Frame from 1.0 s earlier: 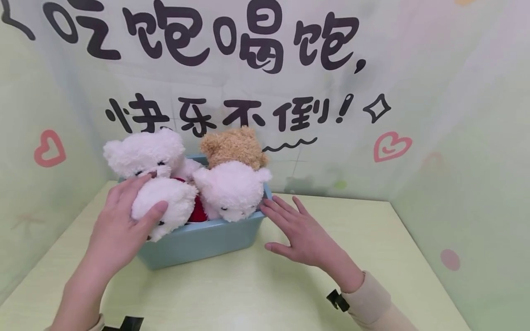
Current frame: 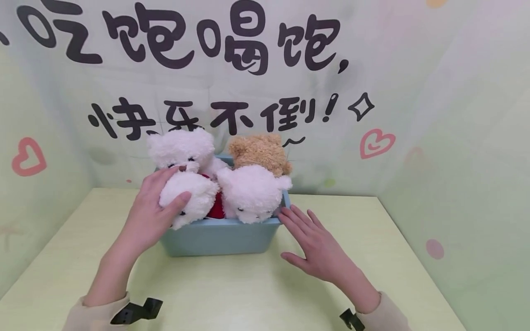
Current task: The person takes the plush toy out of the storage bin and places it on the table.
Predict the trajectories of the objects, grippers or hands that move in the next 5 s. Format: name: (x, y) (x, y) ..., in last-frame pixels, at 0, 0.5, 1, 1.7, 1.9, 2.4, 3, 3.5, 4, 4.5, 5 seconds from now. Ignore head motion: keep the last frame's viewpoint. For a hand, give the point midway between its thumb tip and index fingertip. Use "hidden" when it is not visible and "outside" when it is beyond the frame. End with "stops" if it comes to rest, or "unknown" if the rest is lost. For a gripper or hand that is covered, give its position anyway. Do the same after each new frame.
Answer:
small white plush lamb: (253, 194) (253, 194) (246, 192) (245, 192) (244, 191) (249, 183) (258, 176) (296, 159) (324, 156) (359, 161) (335, 191)
right hand: (273, 234) (278, 215) (245, 203) (241, 199) (242, 197) (247, 189) (263, 183) (313, 161) (359, 156) (384, 152) (339, 172)

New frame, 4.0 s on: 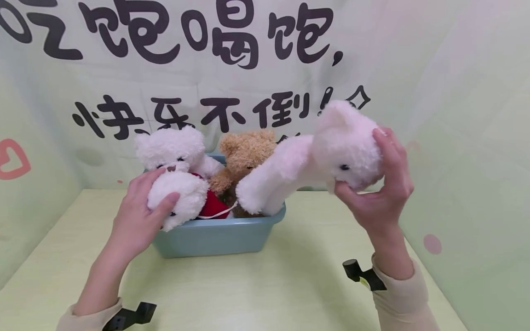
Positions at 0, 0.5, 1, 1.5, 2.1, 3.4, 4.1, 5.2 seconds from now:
small white plush lamb: (311, 158) (350, 162) (327, 192) (310, 200) (303, 201) (298, 206) (297, 207) (291, 210)
right hand: (353, 154) (379, 150) (333, 170) (312, 177) (301, 179) (290, 184) (291, 181) (287, 166)

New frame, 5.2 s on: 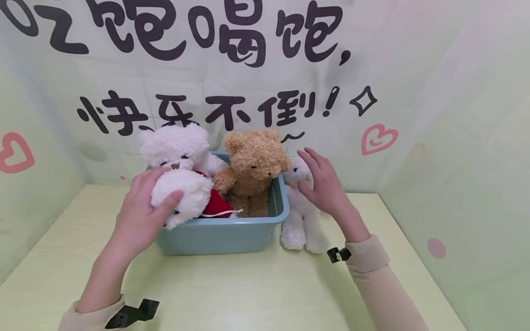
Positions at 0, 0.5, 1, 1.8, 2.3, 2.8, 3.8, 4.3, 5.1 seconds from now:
brown teddy bear: (253, 174) (253, 174) (249, 175) (249, 175) (251, 173) (258, 165) (290, 143) (324, 137) (339, 146)
right hand: (292, 166) (261, 167) (246, 166) (243, 164) (245, 160) (256, 151) (305, 125) (345, 116) (359, 130)

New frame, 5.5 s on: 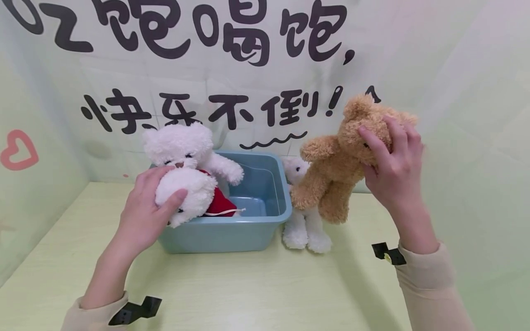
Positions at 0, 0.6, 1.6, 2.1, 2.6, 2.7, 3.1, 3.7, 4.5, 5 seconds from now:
brown teddy bear: (344, 159) (333, 181) (326, 212) (320, 228) (320, 231) (320, 232) (319, 236) (320, 240) (318, 251) (315, 255)
right hand: (358, 142) (339, 158) (330, 181) (317, 194) (314, 196) (314, 197) (314, 198) (312, 198) (307, 210) (304, 217)

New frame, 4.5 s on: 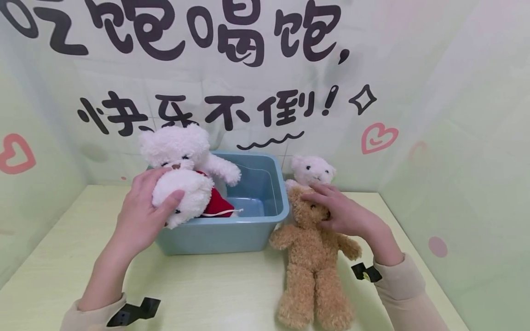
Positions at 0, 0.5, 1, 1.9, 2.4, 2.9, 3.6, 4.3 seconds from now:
white teddy bear in red sweater: (190, 198) (190, 198) (190, 198) (190, 198) (190, 198) (190, 198) (172, 199) (182, 197)
left hand: (169, 180) (170, 180) (171, 179) (163, 184) (124, 195) (120, 202) (129, 205) (137, 203)
right hand: (304, 210) (301, 217) (299, 215) (241, 202) (207, 196) (178, 207) (167, 202) (182, 198)

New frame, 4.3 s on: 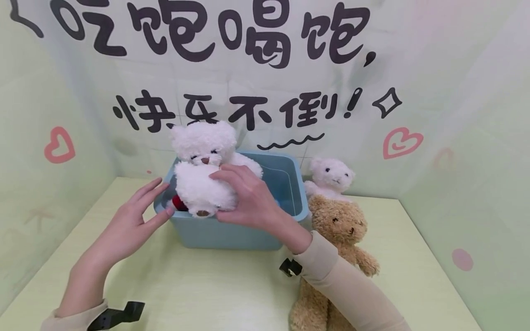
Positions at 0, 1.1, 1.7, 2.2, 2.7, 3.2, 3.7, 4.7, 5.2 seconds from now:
white teddy bear in red sweater: (206, 192) (241, 186) (285, 173) (321, 157) (341, 152) (379, 141) (417, 153) (424, 190) (400, 214)
left hand: (165, 196) (175, 191) stops
right hand: (207, 193) (253, 182) (313, 166) (362, 146) (389, 137) (434, 120) (472, 137) (450, 172) (411, 189)

